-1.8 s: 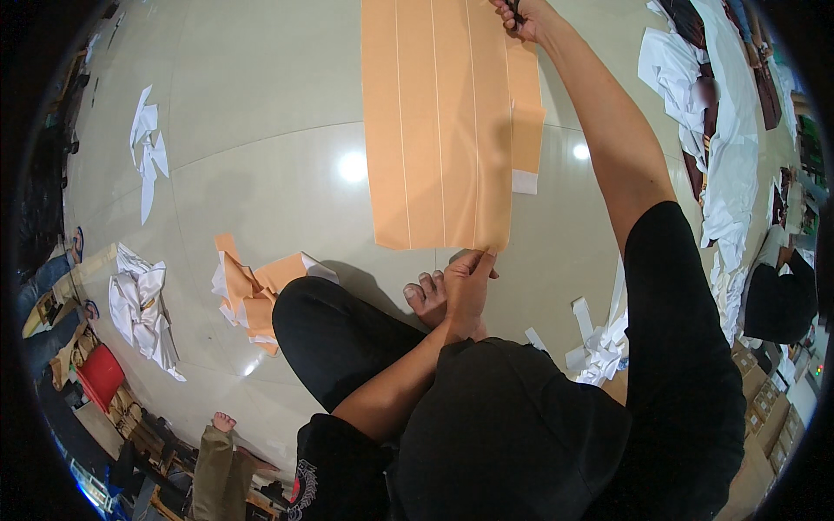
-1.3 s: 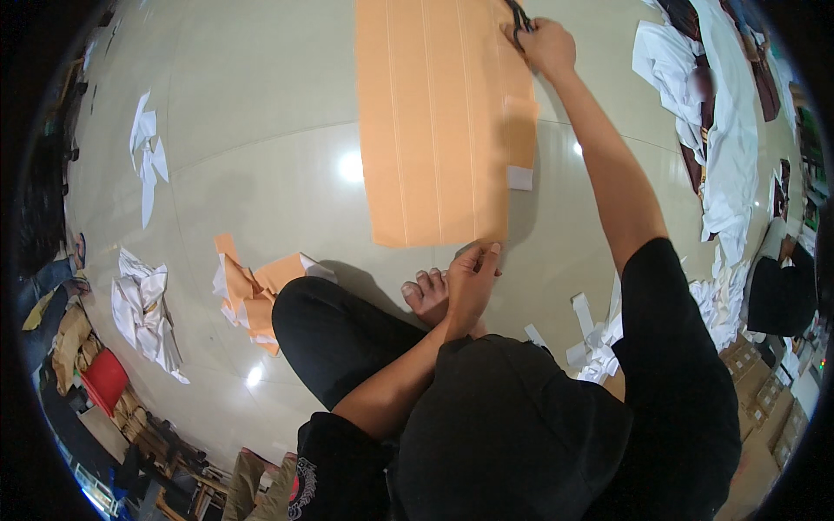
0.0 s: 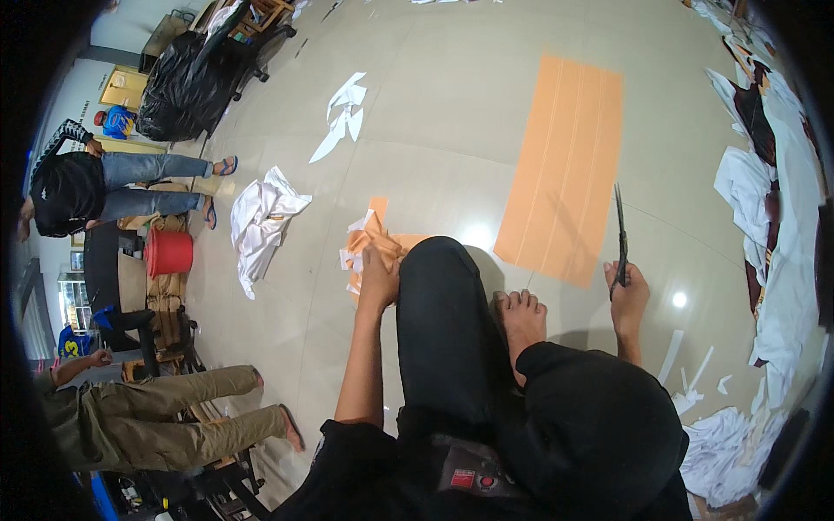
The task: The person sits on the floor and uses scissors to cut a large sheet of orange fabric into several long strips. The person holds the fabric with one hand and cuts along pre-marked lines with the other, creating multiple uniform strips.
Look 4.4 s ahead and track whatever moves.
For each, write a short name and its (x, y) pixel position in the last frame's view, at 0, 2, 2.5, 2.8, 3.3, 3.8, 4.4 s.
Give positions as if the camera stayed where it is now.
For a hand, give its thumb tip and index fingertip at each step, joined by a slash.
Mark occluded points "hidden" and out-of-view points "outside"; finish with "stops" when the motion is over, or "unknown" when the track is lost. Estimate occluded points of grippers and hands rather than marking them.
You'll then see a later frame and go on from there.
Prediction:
black scissors: (623, 242) (605, 238) (616, 271) (596, 317) (591, 296) stops
orange fabric sheet with marked lines: (564, 163) (603, 140) (605, 153) stops
left hand: (396, 260)/(373, 237) (549, 230)/(542, 229) (567, 239)/(564, 248) (592, 247)/(588, 260) (596, 256)/(589, 266) stops
right hand: (609, 265)/(615, 270) (605, 261)/(623, 251) (601, 289)/(621, 290) (584, 333)/(574, 349) (581, 307)/(570, 327) stops

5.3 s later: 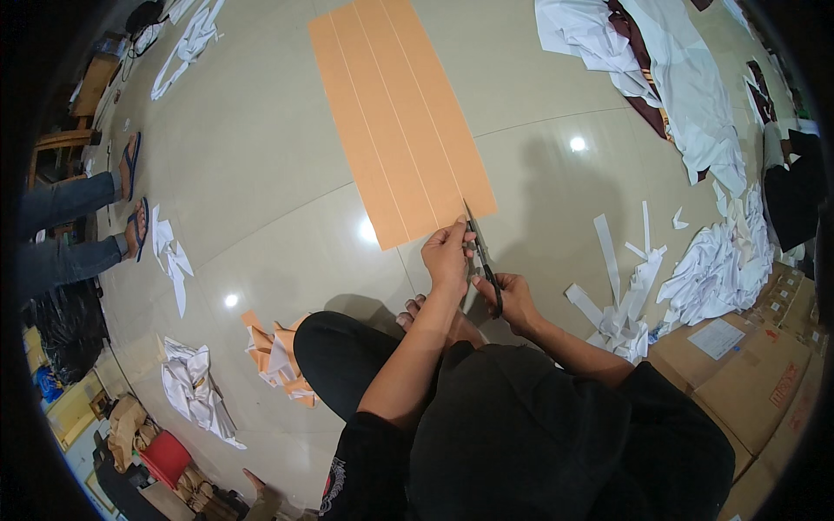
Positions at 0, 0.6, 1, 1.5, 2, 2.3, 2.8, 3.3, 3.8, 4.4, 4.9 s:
black scissors: (481, 253) (481, 251) (477, 236) (476, 229) (476, 231) (476, 232) (474, 223) (470, 210) (469, 208) (469, 207) (462, 194)
right hand: (477, 278)/(485, 295) (476, 277)/(486, 295) (472, 261)/(484, 280) (469, 253)/(480, 273) (469, 256)/(480, 273) (469, 257)/(481, 274) (470, 247)/(481, 264) (465, 232)/(476, 250) (464, 229)/(472, 250) (463, 231)/(474, 251) (459, 209)/(469, 235)

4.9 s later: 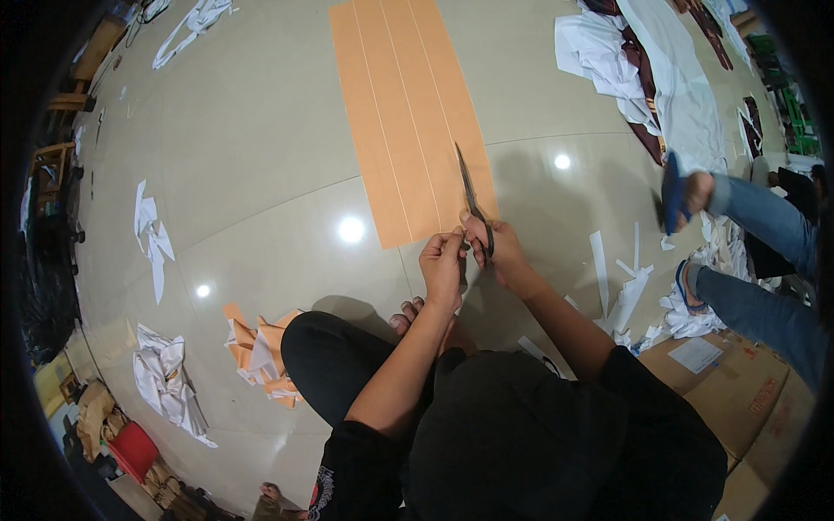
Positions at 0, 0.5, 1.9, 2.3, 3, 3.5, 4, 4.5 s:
black scissors: (470, 199) (469, 195) (465, 179) (464, 175) (464, 176) (460, 158) (460, 159) (457, 143)
right hand: (466, 214)/(473, 240) (464, 211)/(472, 235) (460, 194)/(469, 220) (457, 192)/(470, 216) (456, 192)/(469, 217) (452, 174)/(462, 197) (449, 176)/(461, 199) (447, 160)/(459, 183)

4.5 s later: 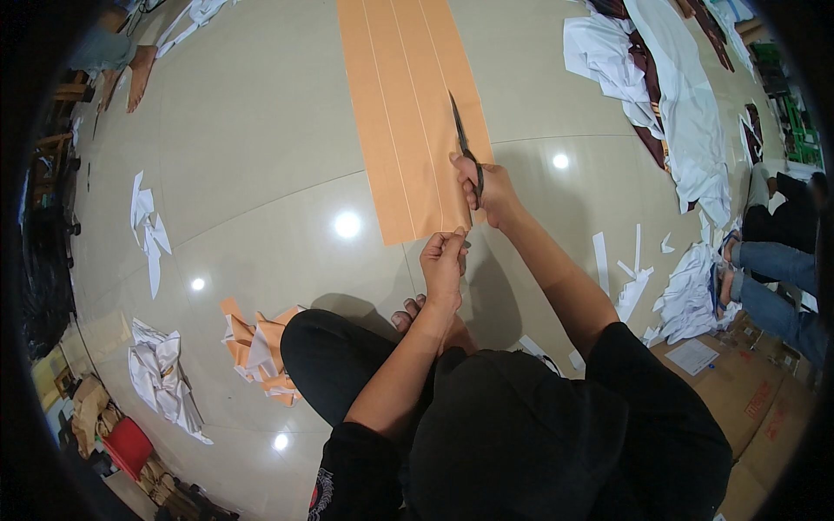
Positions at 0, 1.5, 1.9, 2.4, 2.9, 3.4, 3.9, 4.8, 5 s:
black scissors: (464, 141) (457, 123) (457, 123) (458, 124) (453, 109) (453, 109) (451, 102) stops
right hand: (454, 157)/(465, 181) (447, 138)/(460, 160) (445, 139)/(459, 159) (445, 137)/(458, 158) (442, 121)/(455, 143) (441, 123)/(454, 142) (440, 113)/(453, 133) (436, 110)/(450, 127) (435, 110)/(450, 127)

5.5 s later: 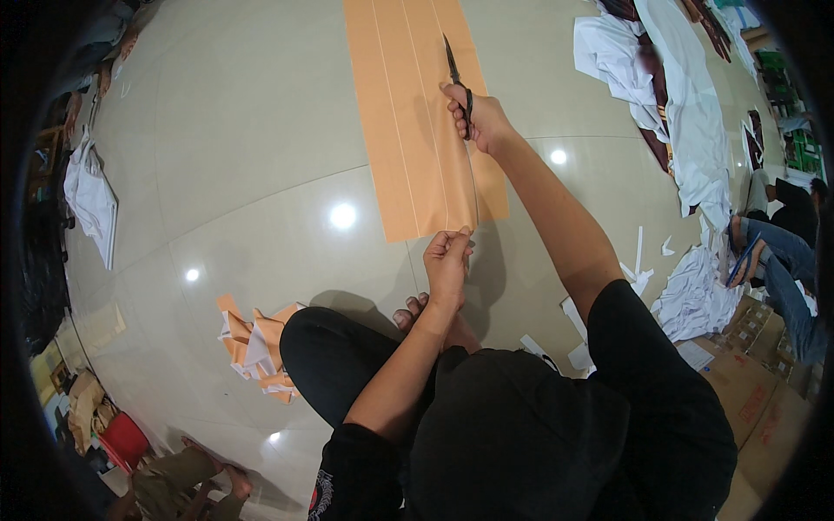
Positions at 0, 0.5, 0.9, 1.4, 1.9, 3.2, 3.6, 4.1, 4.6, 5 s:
black scissors: (455, 76) (454, 78) (451, 64) (450, 62) (450, 59) (446, 44) (445, 40) (445, 34) stops
right hand: (442, 87)/(454, 107) (438, 89)/(453, 106) (439, 72)/(452, 91) (437, 75)/(450, 89) (436, 70)/(448, 85) (432, 53)/(445, 69) (429, 50)/(442, 63) (429, 42)/(441, 58) stops

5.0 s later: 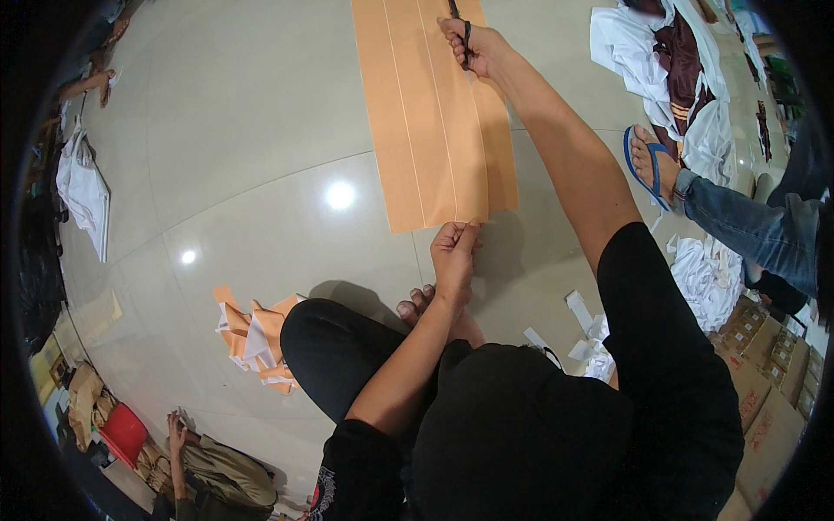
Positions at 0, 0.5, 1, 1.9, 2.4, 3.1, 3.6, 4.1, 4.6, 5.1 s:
black scissors: (455, 13) (456, 3) (455, 4) (459, 11) (461, 10) (459, 7) (465, 9) (471, 8) (465, 10) (473, 7)
right hand: (436, 22)/(448, 34) (437, 9)/(449, 23) (436, 12)/(446, 23) (435, 1)/(448, 9) outside/(450, 0) outside outside stops

